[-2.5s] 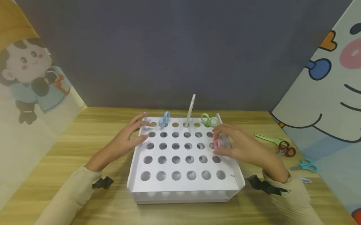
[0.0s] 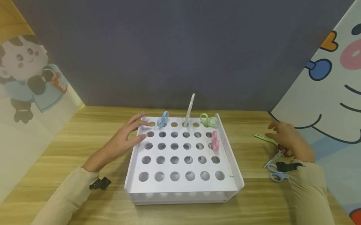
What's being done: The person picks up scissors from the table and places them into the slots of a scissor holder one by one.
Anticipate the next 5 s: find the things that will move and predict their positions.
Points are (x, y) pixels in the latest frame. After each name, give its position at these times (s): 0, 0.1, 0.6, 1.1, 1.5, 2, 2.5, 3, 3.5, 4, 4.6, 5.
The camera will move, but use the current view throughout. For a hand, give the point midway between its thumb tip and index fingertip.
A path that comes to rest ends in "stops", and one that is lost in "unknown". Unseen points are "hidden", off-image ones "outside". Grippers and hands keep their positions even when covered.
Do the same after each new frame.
dark red scissors: (280, 153) (280, 153) (278, 154) (272, 153) (271, 147) (268, 142) (267, 136) (263, 128) (260, 117) (261, 111) (238, 116) (206, 127)
right hand: (270, 131) (272, 133) (280, 148) (274, 143) (273, 138) (269, 133) (269, 123) (266, 115) (266, 106) (265, 101) (252, 112) (214, 124)

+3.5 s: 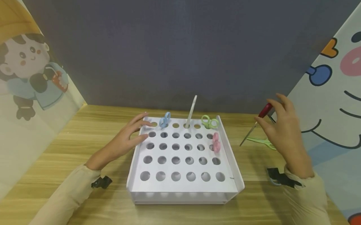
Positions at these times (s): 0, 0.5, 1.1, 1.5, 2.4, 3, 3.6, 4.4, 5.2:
dark red scissors: (258, 121) (258, 115) (239, 118) (209, 128) (191, 138) (190, 140) (182, 137) stops
right hand: (266, 109) (264, 104) (250, 115) (214, 126) (187, 143) (195, 138) (220, 126) (243, 122) (262, 135)

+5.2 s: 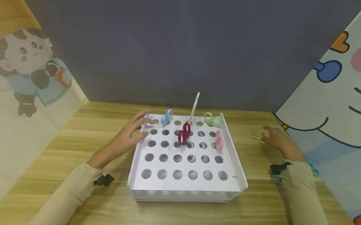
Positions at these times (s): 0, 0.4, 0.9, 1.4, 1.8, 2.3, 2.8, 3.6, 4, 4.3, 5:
light green scissors: (257, 137) (260, 139) (259, 140) (263, 142) (261, 141) (256, 137) (255, 133) (252, 122) (249, 121) (246, 120) (240, 131)
right hand: (266, 134) (267, 139) (271, 139) (270, 142) (268, 143) (265, 140) (262, 132) (259, 116) (257, 112) (257, 108) (258, 102)

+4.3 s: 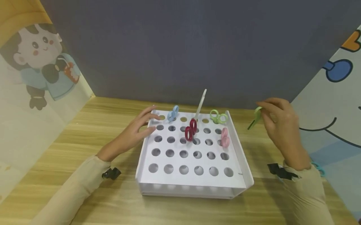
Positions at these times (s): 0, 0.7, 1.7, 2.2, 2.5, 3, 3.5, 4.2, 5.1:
light green scissors: (256, 117) (253, 122) (177, 129) (171, 128) (170, 128) (168, 134) (170, 138) stops
right hand: (265, 106) (267, 99) (177, 120) (168, 119) (167, 117) (168, 129) (175, 135) (203, 135) (281, 141)

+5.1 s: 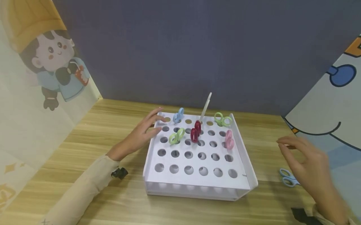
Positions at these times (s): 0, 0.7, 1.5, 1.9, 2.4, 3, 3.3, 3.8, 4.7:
teal scissors: (318, 176) (318, 176) (310, 170) (307, 169) (301, 167) (295, 163) (299, 158) (292, 152) (294, 143)
right hand: (283, 143) (316, 157) unknown

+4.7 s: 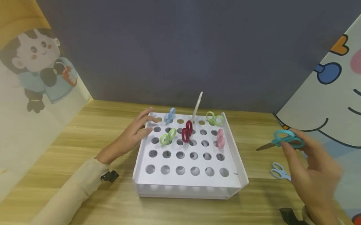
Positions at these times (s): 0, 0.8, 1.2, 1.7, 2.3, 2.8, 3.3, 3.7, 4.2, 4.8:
teal scissors: (281, 141) (242, 153) (230, 161) (226, 169) stops
light blue scissors: (284, 174) (284, 174) (284, 174) (284, 174) (284, 174) (284, 174) (284, 174) (284, 174) (276, 167) (268, 165)
right hand: (291, 138) (250, 152) (231, 160) (228, 170) (240, 162) (261, 150) (271, 148) (274, 162) (273, 169) (267, 167)

